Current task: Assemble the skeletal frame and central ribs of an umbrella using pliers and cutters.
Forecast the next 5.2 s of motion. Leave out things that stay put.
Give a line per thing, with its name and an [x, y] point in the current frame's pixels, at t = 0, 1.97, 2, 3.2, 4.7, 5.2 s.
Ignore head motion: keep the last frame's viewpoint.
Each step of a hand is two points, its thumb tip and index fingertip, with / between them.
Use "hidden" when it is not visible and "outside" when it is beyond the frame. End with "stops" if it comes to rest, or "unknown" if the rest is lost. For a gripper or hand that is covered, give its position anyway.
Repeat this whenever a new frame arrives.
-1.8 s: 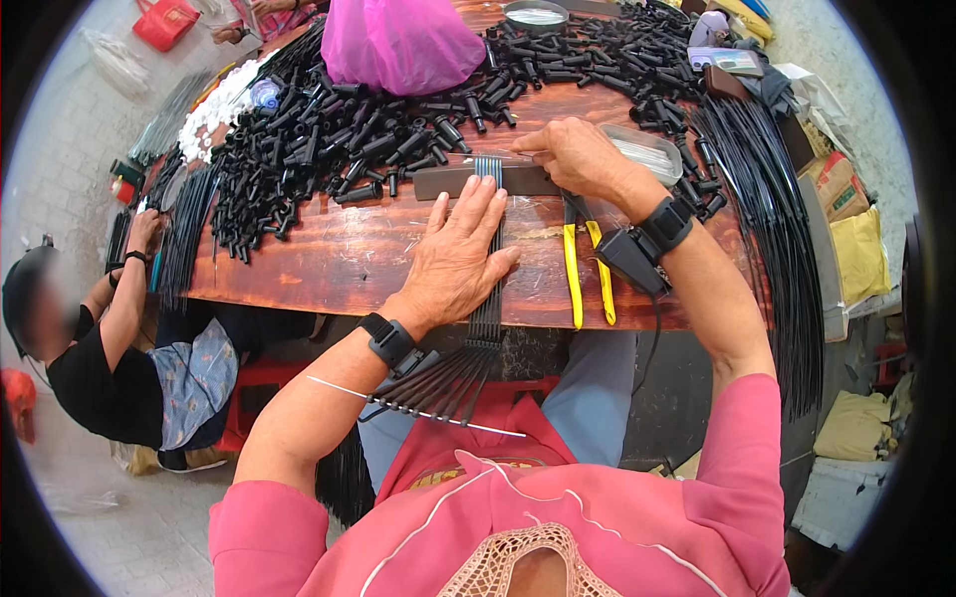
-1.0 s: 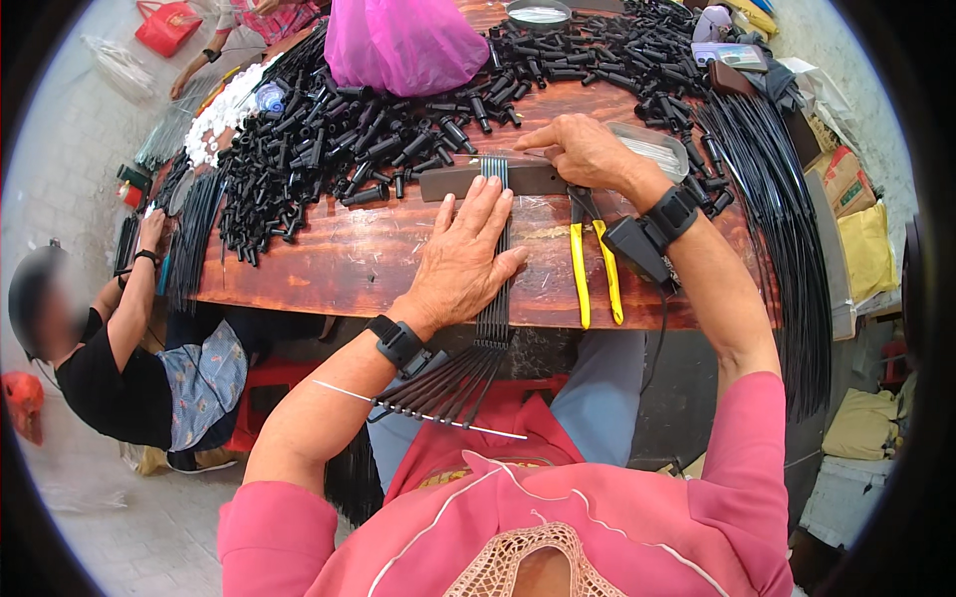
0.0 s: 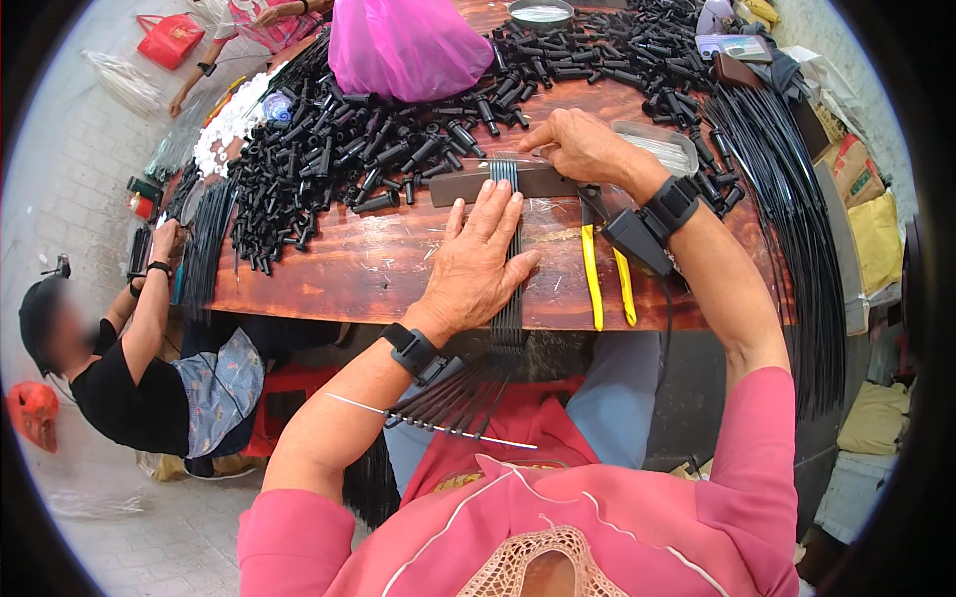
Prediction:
bundle of black umbrella ribs: hidden [493, 319] [492, 319] [462, 376] [521, 411] [483, 356]
right hand: [552, 150]/[525, 145] [482, 359]/[474, 330] [484, 360]/[476, 327] [474, 190]/[492, 202] [535, 354]/[540, 325] [465, 416]/[466, 381]

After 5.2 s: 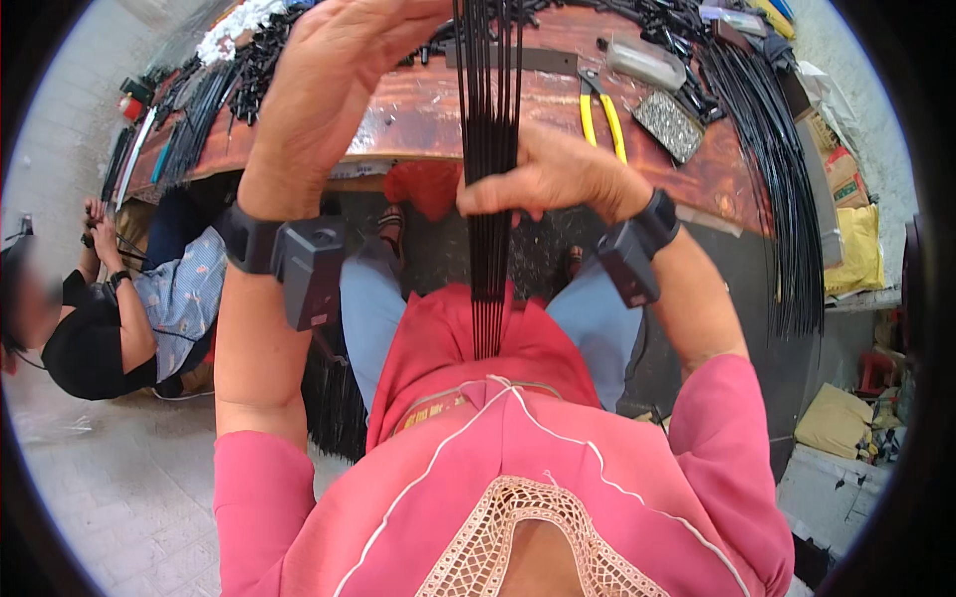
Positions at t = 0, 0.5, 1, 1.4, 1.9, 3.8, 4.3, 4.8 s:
bundle of black umbrella ribs: [490, 157] [481, 204] [478, 300] [473, 311] [473, 302] [485, 280] [485, 281] [495, 295]
black plastic umbrella runner: hidden hidden hidden hidden hidden [300, 57] [301, 88] [320, 99]
left hand: outside outside [364, 183]/[386, 190] [429, 177]/[439, 172] [405, 156]/[417, 155] [325, 51]/[321, 59] [312, 87]/[303, 96] [327, 106]/[323, 94]
right hand: [466, 213]/[465, 194] [473, 236]/[437, 218] [444, 212]/[441, 238] [430, 213]/[428, 239] [434, 206]/[428, 233] [462, 201]/[454, 231] [463, 194]/[455, 224] [464, 204]/[456, 236]

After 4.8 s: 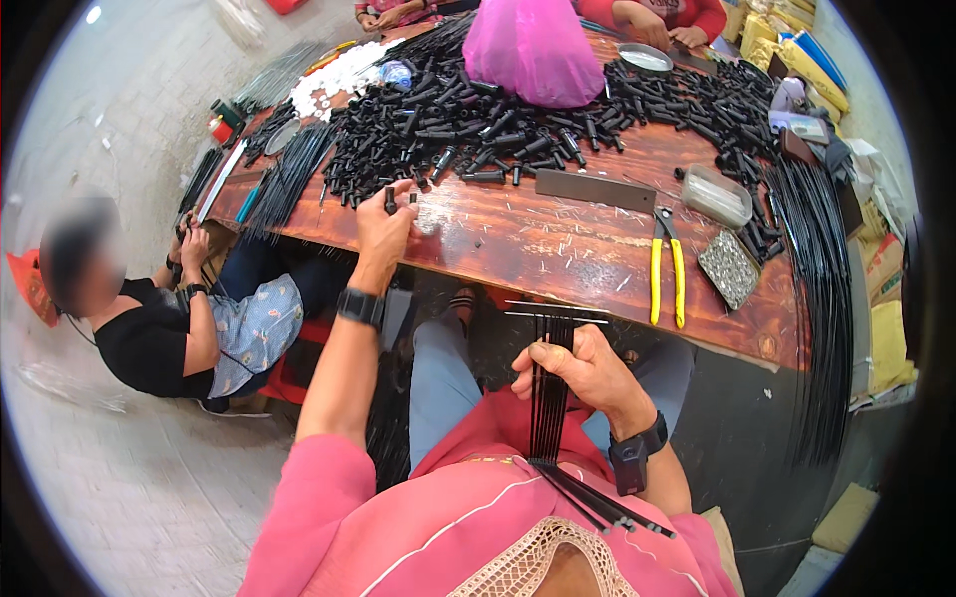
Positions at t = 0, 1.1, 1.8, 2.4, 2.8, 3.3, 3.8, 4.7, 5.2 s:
black plastic umbrella runner: [412, 199] [520, 282] [528, 286] [533, 287] [535, 286] [522, 278] [517, 274] [523, 286] [526, 285]
black plastic umbrella top notch: [390, 200] [482, 286] [484, 288] [488, 285] [483, 293] [482, 294] [476, 295] [487, 311] [488, 310]
left hand: [419, 208]/[415, 193] [509, 281]/[517, 255] [516, 284]/[528, 251] [525, 290]/[533, 256] [519, 295]/[527, 257] [521, 282]/[517, 275] [516, 283]/[509, 273] [506, 287]/[514, 281] [510, 287]/[515, 262]
right hand: [534, 347]/[523, 369] [531, 345]/[520, 366] [534, 339]/[518, 360] [535, 340]/[521, 362] [535, 336]/[526, 357] [524, 334]/[515, 350] [535, 320]/[547, 339] [537, 322]/[536, 341] [540, 325]/[541, 341]

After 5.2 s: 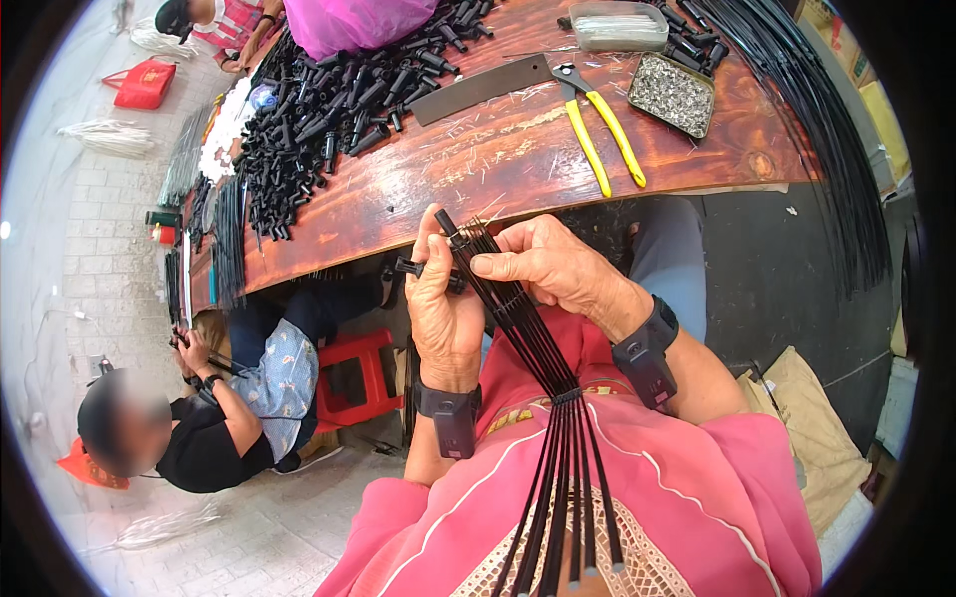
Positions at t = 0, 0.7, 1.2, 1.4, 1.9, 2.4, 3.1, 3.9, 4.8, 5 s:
black plastic umbrella runner: [450, 228] [447, 232] [456, 227] [461, 223] [463, 224] [467, 223] [461, 223] [460, 233] [467, 238] [469, 237]
black plastic umbrella top notch: [423, 273] [421, 277] [426, 269] [433, 268] [436, 269] [384, 219] [429, 186] [428, 200] [437, 206] [440, 206]
left hand: [429, 241]/[429, 211] [424, 246]/[419, 207] [436, 233]/[430, 201] [438, 245]/[435, 206] [461, 264]/[450, 210] [376, 215]/[384, 194] [428, 189]/[429, 172] [417, 209]/[434, 169] [459, 251]/[441, 172] [459, 248]/[444, 176]
right hand: [477, 264]/[492, 278] [475, 252]/[488, 273] [470, 246]/[462, 217] [473, 264]/[458, 234] [475, 250]/[454, 232] [484, 249]/[468, 237] [479, 249]/[471, 245] [477, 252]/[475, 253] [483, 248]/[473, 246] [485, 248]/[475, 246]

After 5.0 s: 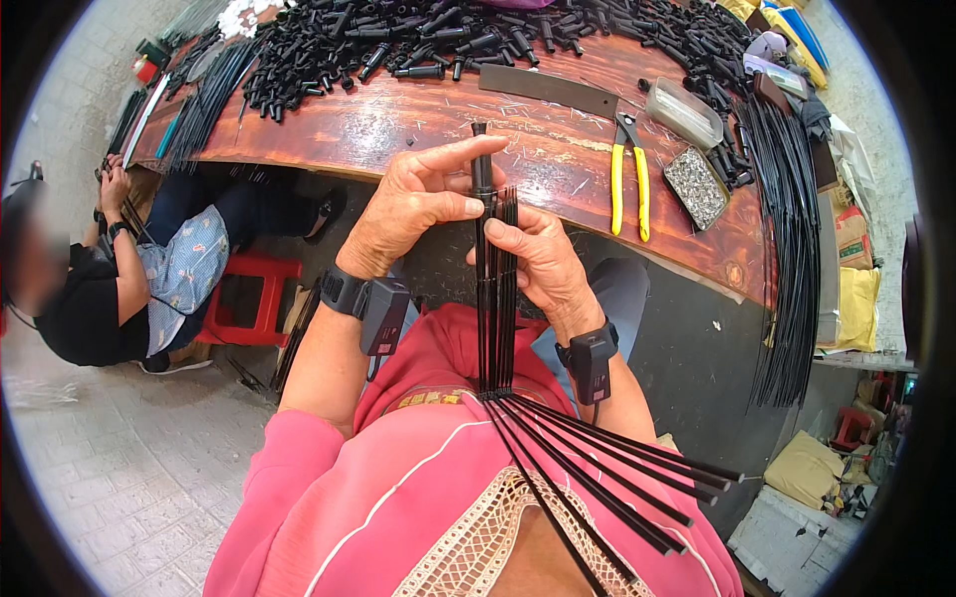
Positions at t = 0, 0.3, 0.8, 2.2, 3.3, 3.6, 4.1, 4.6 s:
bundle of black umbrella ribs: [496, 343] [494, 345] [497, 334] [450, 275] [440, 275] [432, 275] [411, 281] [410, 276]
black plastic umbrella top notch: [481, 164] [478, 165] [468, 163] [437, 118] [419, 131] [409, 131] [364, 129] [370, 134]
left hand: [479, 211]/[498, 141] [472, 214]/[494, 146] [456, 222]/[469, 141] [448, 159]/[431, 148] [404, 171]/[417, 165] [401, 174]/[416, 168] [379, 160]/[389, 161] [361, 162]/[388, 171]
right hand: [493, 224]/[479, 217] [491, 224]/[478, 221] [478, 228]/[466, 222] [439, 196]/[430, 176] [440, 212]/[454, 239] [434, 212]/[439, 235] [385, 213]/[396, 229] [391, 206]/[395, 213]

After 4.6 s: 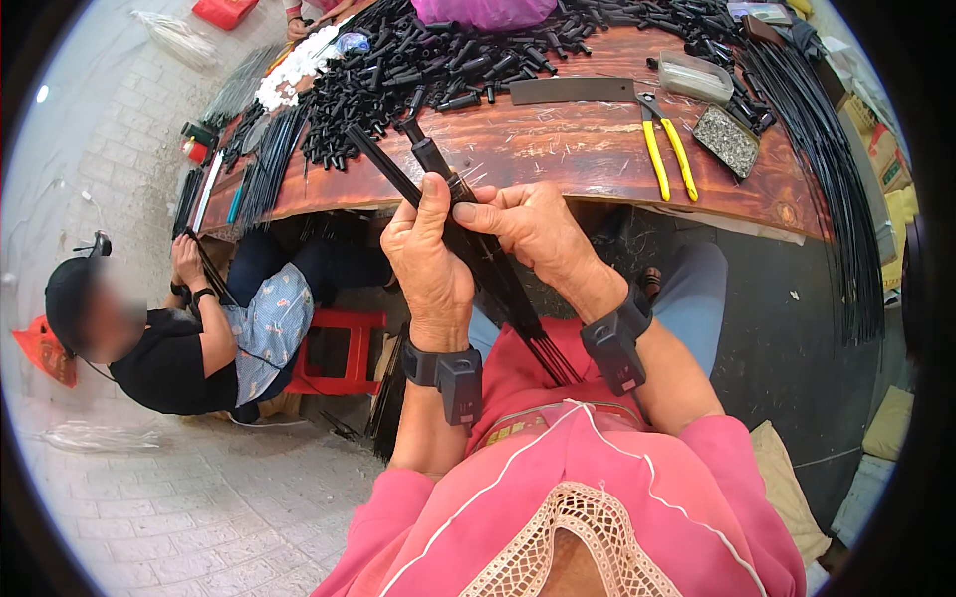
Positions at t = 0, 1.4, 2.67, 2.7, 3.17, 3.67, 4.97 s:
bundle of black umbrella ribs: [487, 269] [487, 267] [496, 277] [495, 278] [480, 258] [487, 254] [483, 226]
black plastic umbrella top notch: [427, 152] [428, 167] [428, 170] [427, 170] [431, 166] [436, 162] [449, 155]
yellow-handled cutting pliers: [662, 142] [662, 142] [662, 142] [662, 142] [662, 142] [662, 142] [613, 228]
left hand: [426, 175]/[450, 182] [409, 191]/[470, 188] [404, 200]/[486, 182] [405, 200]/[484, 179] [412, 191]/[481, 169] [423, 190]/[491, 205] [405, 176]/[501, 158]
right hand: [459, 207]/[464, 218] [463, 228]/[502, 241] [472, 237]/[470, 200] [473, 237]/[474, 201] [497, 190]/[491, 217] [508, 198]/[508, 223] [621, 256]/[596, 220]

